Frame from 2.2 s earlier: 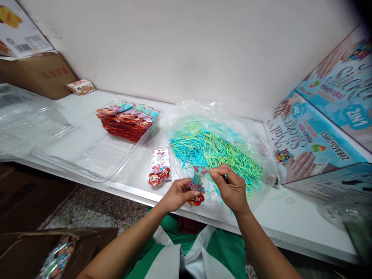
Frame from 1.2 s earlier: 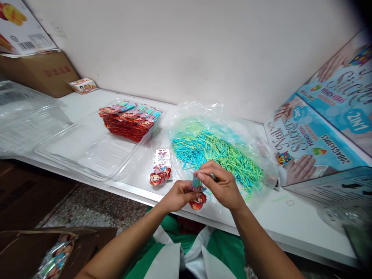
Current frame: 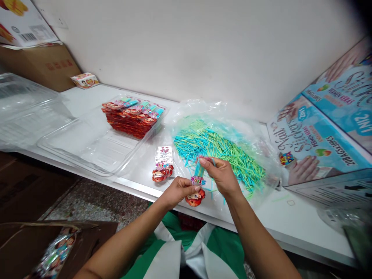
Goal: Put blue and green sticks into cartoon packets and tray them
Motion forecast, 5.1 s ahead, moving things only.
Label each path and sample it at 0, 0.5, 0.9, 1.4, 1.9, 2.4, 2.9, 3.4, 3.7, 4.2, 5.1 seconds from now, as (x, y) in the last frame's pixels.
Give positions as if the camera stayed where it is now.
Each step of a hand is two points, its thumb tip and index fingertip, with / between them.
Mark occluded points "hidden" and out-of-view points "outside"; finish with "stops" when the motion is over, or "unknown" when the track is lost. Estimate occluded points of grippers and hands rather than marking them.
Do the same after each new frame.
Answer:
red cartoon packet: (197, 184) (197, 182) (195, 182) (196, 180) (197, 178) (194, 175) (193, 178) (193, 180) (192, 177) (193, 178) (158, 137)
left hand: (200, 188)/(200, 196) (200, 191)/(203, 193) (198, 189)/(200, 192) (197, 188)/(201, 193) (198, 190)/(200, 193) (197, 187)/(199, 187) (196, 189)/(199, 190) (196, 190)/(199, 193) (194, 187)/(195, 190) (196, 189)/(197, 190) (160, 143)/(160, 145)
right hand: (203, 161)/(200, 163) (204, 156)/(204, 164) (202, 157)/(203, 164) (203, 156)/(207, 164) (205, 155)/(208, 163) (202, 157)/(200, 159) (198, 159)/(197, 159) (198, 157)/(205, 169) (199, 157)/(201, 165) (199, 157)/(197, 164) (194, 134)/(189, 136)

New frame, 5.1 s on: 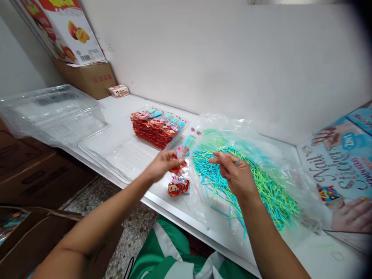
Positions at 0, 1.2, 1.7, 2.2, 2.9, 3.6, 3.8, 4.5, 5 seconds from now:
red cartoon packet: (182, 153) (151, 116) (148, 116) hidden hidden hidden hidden hidden hidden
red cartoon packet: hidden hidden hidden hidden (180, 176) (209, 218) (208, 222) stops
single blue stick: (238, 163) (251, 179) (245, 182) (247, 187) (242, 211) (225, 216) (225, 222) (247, 211) (235, 186)
left hand: (184, 160)/(182, 160) (158, 118)/(159, 113) (157, 117)/(151, 116) unknown
right hand: (222, 155)/(214, 156) (236, 173)/(231, 172) (231, 176)/(226, 176) (233, 180)/(228, 179) (233, 203)/(226, 208) (216, 212)/(211, 210) (218, 218)/(215, 225) (247, 213)/(247, 214) (233, 186)/(232, 187)

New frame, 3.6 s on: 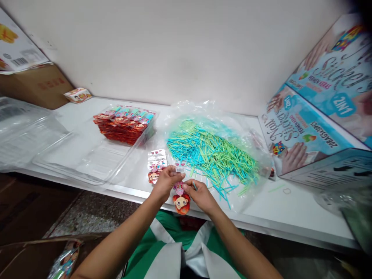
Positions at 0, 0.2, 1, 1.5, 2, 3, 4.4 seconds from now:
red cartoon packet: (181, 192) (181, 196) (184, 200) (183, 198) (182, 199) (184, 198) (177, 205)
single blue stick: (195, 187) (196, 192) (219, 180) (207, 162) hidden (277, 171) hidden
left hand: (183, 173)/(178, 172) (187, 176)/(187, 179) (193, 186)/(189, 190) (192, 186)/(189, 190) (191, 185)/(189, 189) (191, 185)/(190, 187) (189, 191)/(183, 198)
right hand: (186, 185)/(184, 186) (189, 190)/(189, 197) (219, 181)/(220, 182) (205, 162)/(205, 164) (200, 158)/(202, 161) (267, 174)/(263, 175) (202, 174)/(203, 169)

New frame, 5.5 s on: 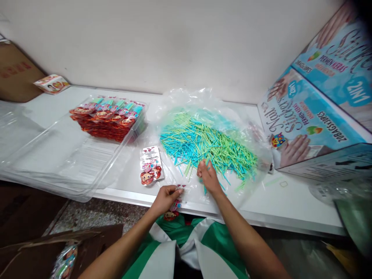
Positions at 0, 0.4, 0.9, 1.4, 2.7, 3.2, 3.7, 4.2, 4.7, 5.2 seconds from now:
red cartoon packet: (174, 205) (184, 170) (181, 177) (177, 190) (184, 196) (184, 209) (187, 198) (187, 197) (185, 197) (187, 200)
bunch of blue and green sticks: (194, 174) (191, 175) (208, 183) (208, 182) (199, 178) (195, 179) (200, 177) (210, 166) (204, 172) (195, 179)
left hand: (184, 191)/(183, 197) (188, 160)/(190, 158) (183, 165)/(185, 162) (179, 174)/(182, 172) (192, 187)/(195, 187) (197, 190)/(195, 197) (197, 186)/(199, 188) (198, 184)/(196, 183) (197, 186)/(193, 186) (198, 185)/(200, 184)

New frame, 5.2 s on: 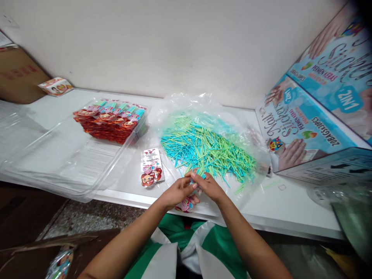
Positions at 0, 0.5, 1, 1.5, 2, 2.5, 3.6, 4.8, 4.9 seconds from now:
red cartoon packet: (188, 201) (186, 197) (188, 199) (188, 201) (188, 201) (188, 202) (189, 202) (189, 182) (191, 182)
bunch of blue and green sticks: (196, 181) (189, 175) (191, 175) (192, 176) (192, 178) (193, 179) (194, 181) (189, 177) (191, 178)
left hand: (199, 186)/(200, 185) (192, 179)/(193, 183) (195, 182)/(194, 186) (195, 183)/(195, 187) (194, 184)/(195, 187) (195, 184)/(195, 188) (197, 187)/(197, 190) (196, 193)/(197, 183) (196, 193)/(197, 182)
right hand: (193, 174)/(188, 176) (198, 174)/(195, 177) (198, 175)/(196, 177) (199, 176)/(195, 176) (198, 176)/(195, 176) (197, 174)/(195, 175) (198, 171)/(193, 171) (203, 181)/(198, 177) (203, 179)/(198, 176)

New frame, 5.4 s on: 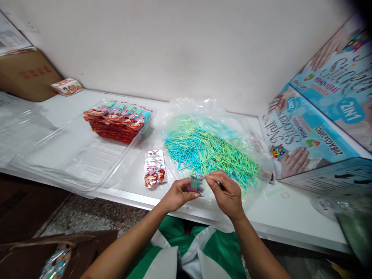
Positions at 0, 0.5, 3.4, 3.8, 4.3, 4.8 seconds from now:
single blue stick: (220, 184) (222, 184) (211, 174) (203, 185) (208, 193) (206, 198)
left hand: (200, 196)/(201, 189) (201, 196)/(202, 189) (121, 109)/(123, 109) (153, 163)/(144, 158) (145, 161)/(146, 162) (143, 158)/(144, 154)
right hand: (209, 182)/(205, 179) (213, 180)/(208, 179) (205, 174)/(202, 176) (197, 185)/(193, 182) (201, 191)/(196, 187) (201, 195)/(197, 194)

